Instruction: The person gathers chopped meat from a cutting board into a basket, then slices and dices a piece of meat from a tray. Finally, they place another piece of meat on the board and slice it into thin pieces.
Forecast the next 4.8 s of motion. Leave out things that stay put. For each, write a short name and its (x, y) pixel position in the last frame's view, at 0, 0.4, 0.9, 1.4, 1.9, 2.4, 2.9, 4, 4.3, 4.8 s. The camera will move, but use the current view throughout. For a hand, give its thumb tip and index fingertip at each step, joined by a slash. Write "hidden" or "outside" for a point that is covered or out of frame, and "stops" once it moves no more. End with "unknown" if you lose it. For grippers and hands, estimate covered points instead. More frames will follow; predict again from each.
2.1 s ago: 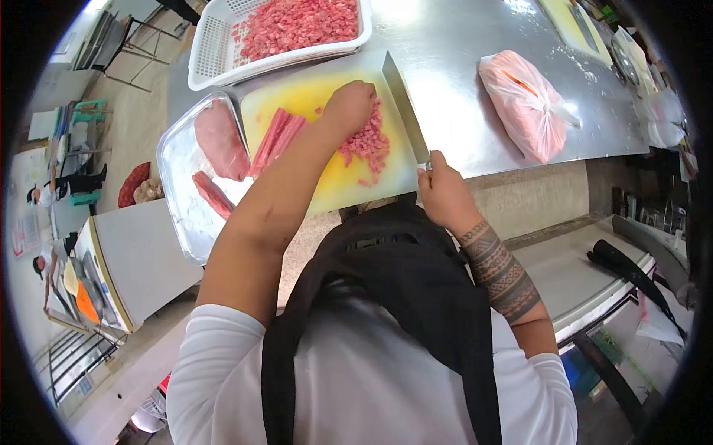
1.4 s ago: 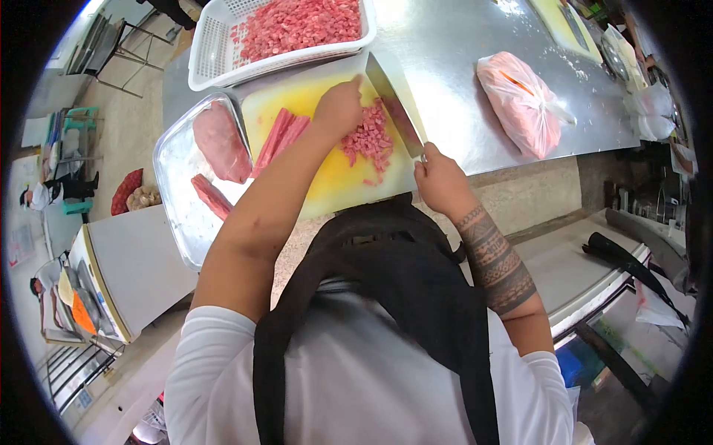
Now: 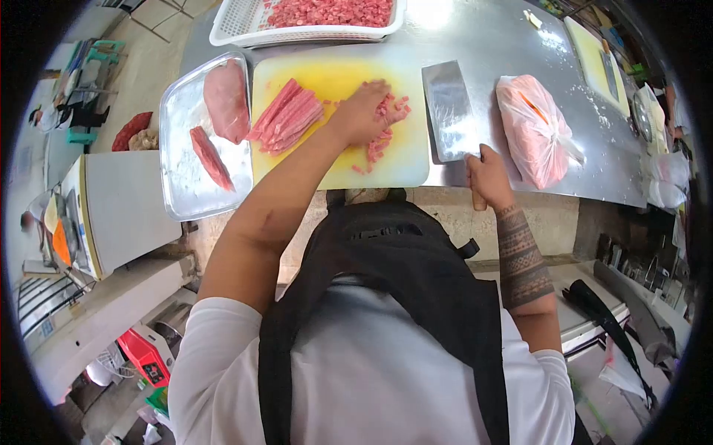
steel cleaver: (451, 113) (450, 108) (445, 111) (437, 108) (400, 130) (366, 116) (397, 76) (424, 144) (425, 144) (420, 133)
pile of diced meat: (384, 125) (370, 120) (382, 117) (383, 119) (379, 129) (365, 118) hidden hidden hidden hidden
left hand: (397, 115)/(385, 84) (359, 152)/(329, 123) (376, 99)/(333, 81) (384, 112)/(374, 80) (397, 168)/(378, 110) (390, 141)/(364, 104) outside (344, 63)/(350, 62) (373, 128)/(372, 125) outside
right hand: (467, 155)/(471, 162) (468, 152)/(471, 157) (462, 155)/(465, 161) (456, 153)/(457, 156) (415, 173)/(418, 169) (372, 178)/(375, 176) (419, 132)/(426, 137) (423, 198)/(434, 198) (425, 198)/(434, 200) (418, 189)/(429, 184)

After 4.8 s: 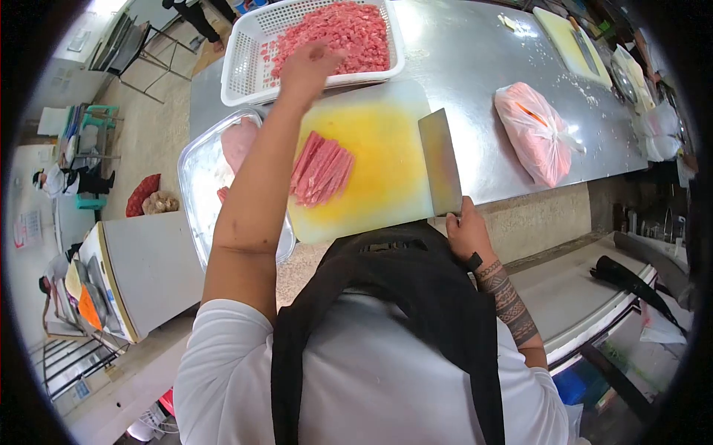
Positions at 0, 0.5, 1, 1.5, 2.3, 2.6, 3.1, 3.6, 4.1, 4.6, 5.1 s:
steel cleaver: (441, 164) (408, 150) (348, 147) (362, 148) (345, 153) (338, 140) (330, 136) (332, 151) (328, 154) (331, 158) (333, 158)
bunch of meat strips: (321, 169) (324, 168) (318, 174) (311, 177) (306, 177) (308, 177) (308, 179) (308, 178) (307, 176) (310, 179) (318, 180)
left hand: (340, 51)/(323, 47) (358, 180)/(325, 145) (367, 174)/(330, 142) (356, 165)/(336, 145) (341, 162)/(335, 148) (337, 161)/(333, 151) (333, 159)/(328, 149) (331, 167)/(326, 153) (326, 166)/(323, 153) (329, 168)/(321, 154) (318, 170)/(316, 158)
right hand: (450, 215)/(458, 208) (436, 198)/(440, 189) (386, 193)/(386, 182) (404, 195)/(406, 182) (386, 195)/(385, 184) (378, 179)/(379, 167) (369, 176)/(369, 161) (373, 191)/(371, 177) (371, 199)/(369, 187) (375, 205)/(371, 193) (381, 201)/(378, 190)

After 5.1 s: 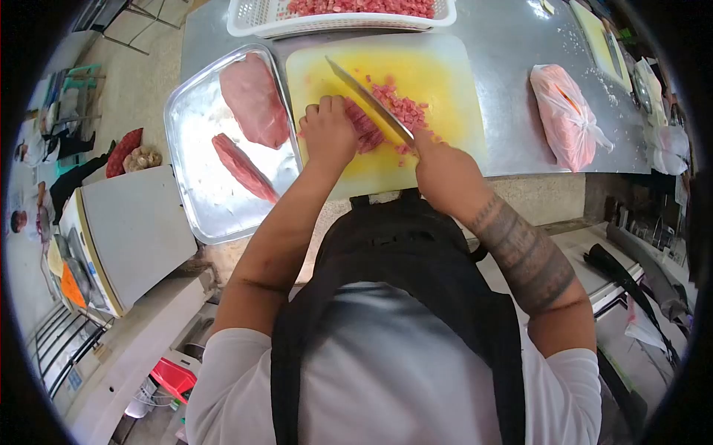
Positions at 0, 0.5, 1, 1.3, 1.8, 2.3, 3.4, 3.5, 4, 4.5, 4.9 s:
steel cleaver: (372, 103) (350, 96) (341, 97) (383, 109) (376, 110) (352, 92) (354, 101) (327, 85) (326, 86) (374, 106) (335, 96)
bunch of meat strips: (356, 127) (358, 129) (356, 131) (358, 135) (352, 105) (356, 110) (350, 113) (350, 114) (350, 117) (362, 131) (360, 133)
left hand: (342, 116)/(341, 103) (344, 119)/(341, 106) (352, 117)/(337, 106) (375, 145)/(344, 104) (355, 101)/(333, 85) (339, 103)/(334, 88) (341, 105)/(328, 95) (338, 104)/(328, 98) (332, 104)/(325, 96) (346, 120)/(341, 111) (343, 122)/(339, 113)
right hand: (426, 160)/(422, 147) (401, 144)/(400, 133) (389, 143)/(389, 132) (414, 161)/(426, 149) (412, 164)/(423, 148) (397, 139)/(400, 127) (400, 147)/(403, 131) (374, 126)/(375, 111) (372, 132)/(375, 117) (419, 159)/(422, 149) (378, 142)/(378, 126)

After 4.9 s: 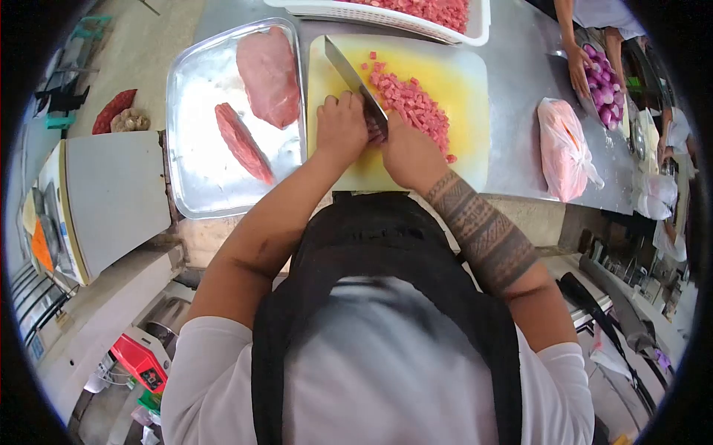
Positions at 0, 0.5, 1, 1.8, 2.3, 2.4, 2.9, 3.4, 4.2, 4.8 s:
steel cleaver: (358, 87) (366, 104) (377, 121) (337, 72) (328, 74) (325, 65) (326, 71) (320, 72) (329, 96) (384, 123)
bunch of meat strips: (372, 129) (370, 133) (368, 132) (357, 132) (354, 131) (351, 127) (349, 126) (344, 124) hidden hidden
left hand: (358, 115)/(355, 105) (357, 118)/(354, 107) (352, 120)/(351, 105) (347, 123)/(350, 110) (342, 128)/(347, 114) (340, 125)/(344, 112) (341, 125)/(342, 118) (337, 124)/(337, 120) (328, 126)/(331, 121) (366, 165)/(398, 143)
right hand: (391, 141)/(393, 125) (399, 159)/(401, 146) (417, 178)/(422, 163) (370, 124)/(374, 108) (363, 125)/(368, 112) (361, 110)/(362, 96) (360, 122)/(365, 105) (353, 121)/(360, 111) (356, 146)/(363, 134) (417, 195)/(428, 183)

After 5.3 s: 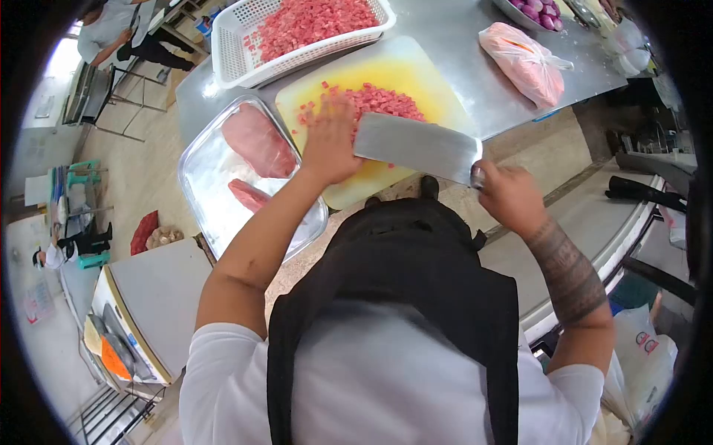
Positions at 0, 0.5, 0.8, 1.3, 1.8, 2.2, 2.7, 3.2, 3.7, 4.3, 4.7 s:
steel cleaver: (419, 148) (444, 117) (418, 106) (449, 124) (430, 121) (384, 123) (367, 58) (437, 120) (440, 114) (337, 119) (389, 81)
pile of diced meat: (375, 107) (390, 125) (373, 125) (380, 122) (379, 118) (374, 115) (355, 50) outside hidden hidden hidden
left hand: (363, 142)/(349, 101) (391, 105)/(377, 81) (340, 131)/(319, 96) (418, 165)/(399, 117) (417, 162)/(395, 117) (409, 154)/(385, 113) (401, 88)/(361, 40) (333, 37)/(313, 11) (393, 117)/(393, 82) (366, 126)/(333, 102) outside
right hand: (486, 190)/(481, 170) (452, 179)/(458, 162) (437, 162)/(435, 151) (461, 174)/(459, 169) (439, 172)/(437, 164) (392, 189)/(388, 180) (396, 135)/(388, 124) (463, 177)/(454, 169) (460, 163)/(455, 157) (370, 180)/(364, 171) (432, 137)/(424, 123)

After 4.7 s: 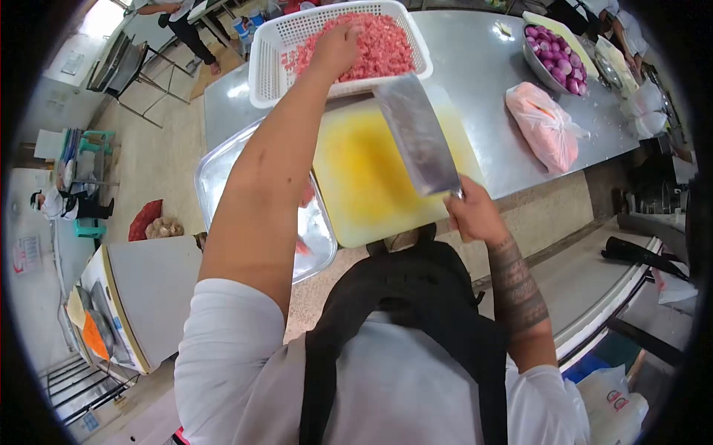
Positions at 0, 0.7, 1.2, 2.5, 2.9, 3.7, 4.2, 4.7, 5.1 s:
steel cleaver: (418, 137) (438, 138) (441, 149) (396, 157) (402, 158) (366, 147) (383, 163) (397, 168) (408, 168)
long narrow piece of meat: (301, 245) (301, 245) (301, 245) (395, 171) (404, 173) (396, 165) (396, 162) (407, 169) (399, 165)
white plastic basket: (339, 52) (340, 56) (351, 66) (370, 81) stops
left hand: (359, 30)/(354, 26) (379, 84)/(359, 87) (373, 89)/(355, 80) (399, 175)/(361, 169) (385, 167)/(366, 152) (382, 167)/(364, 146) (380, 170)/(365, 155) (383, 167)/(363, 152) (371, 172)/(361, 153)
right hand: (448, 198)/(442, 183) (464, 191)/(471, 184) (474, 201)/(473, 190) (446, 194)/(439, 178) (464, 191)/(457, 180) (423, 180)/(419, 171) (445, 199)/(438, 188) (458, 205)/(454, 193) (476, 210)/(473, 199)

